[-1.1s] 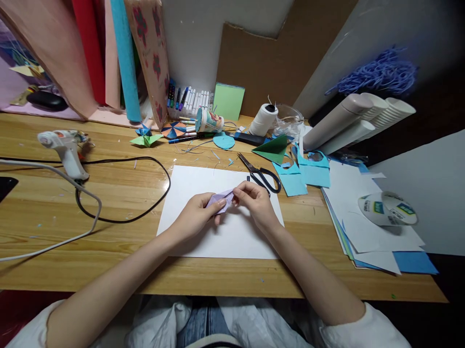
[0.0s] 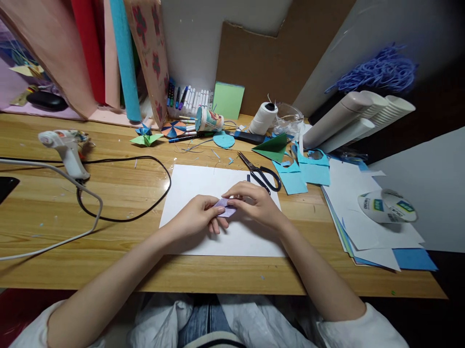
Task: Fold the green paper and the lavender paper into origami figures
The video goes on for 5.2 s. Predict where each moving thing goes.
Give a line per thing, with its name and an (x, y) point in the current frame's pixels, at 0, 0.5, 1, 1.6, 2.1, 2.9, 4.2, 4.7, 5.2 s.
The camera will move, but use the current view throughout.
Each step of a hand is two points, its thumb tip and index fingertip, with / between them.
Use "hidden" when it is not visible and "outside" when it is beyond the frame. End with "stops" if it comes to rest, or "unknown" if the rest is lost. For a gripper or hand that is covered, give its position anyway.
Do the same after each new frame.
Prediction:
left hand: (230, 206)/(232, 216) (230, 206)/(230, 217) (230, 201)/(231, 215) (230, 201)/(233, 215) (226, 206)/(229, 218) (227, 201)/(230, 213) (225, 202)/(225, 218) (226, 199)/(226, 211) (225, 203)/(222, 207)
right hand: (229, 202)/(223, 199) (229, 202)/(225, 203) (232, 204)/(226, 202) (234, 204)/(229, 204) (229, 200)/(229, 206) (233, 200)/(228, 200) (232, 201)/(232, 206) (230, 201)/(232, 204) (229, 198)/(226, 199)

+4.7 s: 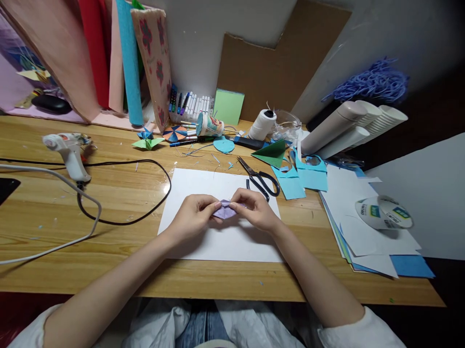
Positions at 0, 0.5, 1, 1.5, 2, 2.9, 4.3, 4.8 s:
lavender origami paper: (225, 210) (221, 206) (219, 204) (221, 201) (217, 197) (220, 192) (220, 199) (218, 198)
left hand: (226, 203)/(226, 215) (225, 207)/(222, 211) (225, 206)/(222, 210) (224, 204)/(223, 208) (225, 200)/(223, 205) (226, 197)/(225, 198) (228, 203)/(225, 205) (225, 201)/(223, 205)
right hand: (230, 205)/(232, 209) (228, 202)/(226, 203) (226, 213)/(222, 210) (227, 212)/(220, 212) (226, 206)/(222, 204) (227, 194)/(230, 188) (233, 198)/(232, 197) (232, 197)/(232, 194)

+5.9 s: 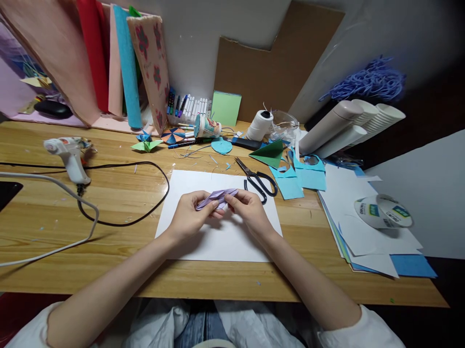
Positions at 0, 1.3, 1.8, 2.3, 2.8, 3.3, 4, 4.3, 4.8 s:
lavender origami paper: (219, 197) (223, 202) (220, 200) (218, 198) (220, 203) (218, 208) (220, 205) stops
left hand: (224, 202)/(220, 203) (221, 200)/(219, 194) (221, 208)/(229, 194) (225, 203)/(223, 187) (220, 205)/(222, 207) (223, 207)/(221, 212) (221, 206)/(220, 209) (219, 208)/(220, 209) (221, 207)/(222, 206)
right hand: (224, 197)/(225, 206) (225, 195)/(233, 205) (232, 189)/(230, 201) (231, 195)/(229, 196) (229, 202)/(222, 200) (232, 211)/(222, 211) (230, 207)/(226, 201) (229, 208)/(225, 202) (230, 203)/(227, 204)

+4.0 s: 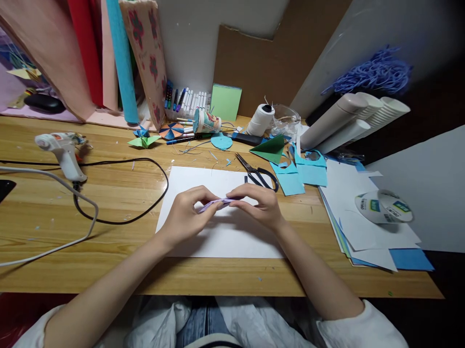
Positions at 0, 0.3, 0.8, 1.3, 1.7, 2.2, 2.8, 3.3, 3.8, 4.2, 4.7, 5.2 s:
lavender origami paper: (221, 202) (220, 202) (220, 201) (219, 204) (224, 195) (219, 197) (219, 194) (220, 189) (220, 191) (225, 191) (217, 196) (219, 197)
left hand: (222, 203)/(221, 206) (220, 205)/(221, 206) (222, 204)/(223, 202) (217, 205)/(217, 209) (224, 200)/(223, 201) (221, 202)/(219, 210) (222, 201)/(222, 206) (220, 196)/(220, 203) (222, 196)/(219, 205) (220, 195)/(221, 191) (215, 195)/(218, 196) (218, 198)/(219, 199)
right hand: (231, 204)/(228, 198) (230, 204)/(226, 199) (231, 200)/(228, 201) (228, 204)/(223, 204) (231, 192)/(232, 187) (229, 205)/(222, 204) (228, 197)/(225, 199) (222, 193)/(221, 195) (223, 193)/(226, 205) (228, 191)/(233, 200) (220, 197)/(219, 198) (219, 198)/(220, 199)

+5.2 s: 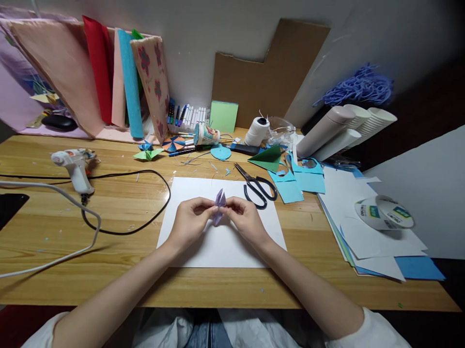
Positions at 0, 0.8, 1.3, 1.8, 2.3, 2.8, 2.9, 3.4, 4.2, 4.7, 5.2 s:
lavender origami paper: (219, 206) (218, 201) (215, 198) (214, 197) (212, 198) (214, 198) (214, 198) (215, 200) (216, 203) (221, 208) (219, 206)
left hand: (219, 207)/(220, 208) (219, 202)/(213, 198) (216, 206)/(219, 206) (221, 205)/(216, 211) (219, 203)/(214, 212) (217, 205)/(216, 209) (217, 206)/(216, 210) (215, 208)/(218, 208) (215, 213)/(219, 210) (217, 216)/(224, 214) (220, 215)/(224, 212)
right hand: (220, 207)/(220, 208) (222, 201)/(222, 197) (223, 203)/(222, 200) (225, 208)/(224, 210) (219, 215)/(215, 217) (224, 210)/(225, 203) (224, 208)/(226, 203) (225, 210)/(223, 206) (226, 206)/(223, 204) (226, 209)/(225, 209) (225, 210)/(225, 209)

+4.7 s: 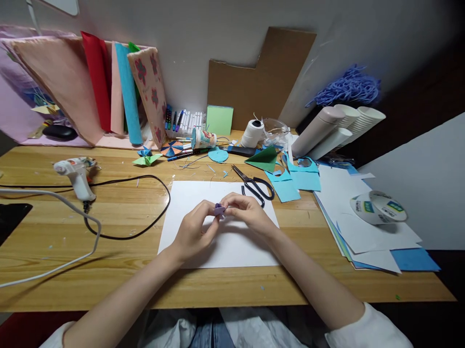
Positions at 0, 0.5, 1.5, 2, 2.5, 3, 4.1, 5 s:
lavender origami paper: (219, 210) (217, 208) (217, 211) (217, 208) (219, 203) (223, 202) (220, 199) (219, 203)
left hand: (216, 218)/(222, 216) (218, 217)/(222, 214) (217, 217)/(221, 215) (219, 215)/(222, 211) (220, 208)/(216, 205) (214, 212)/(220, 212) (217, 208)/(215, 206) (217, 209)/(216, 208)
right hand: (223, 211)/(223, 211) (223, 212)/(223, 211) (223, 212)/(223, 213) (223, 214)/(226, 207) (222, 209)/(225, 205) stops

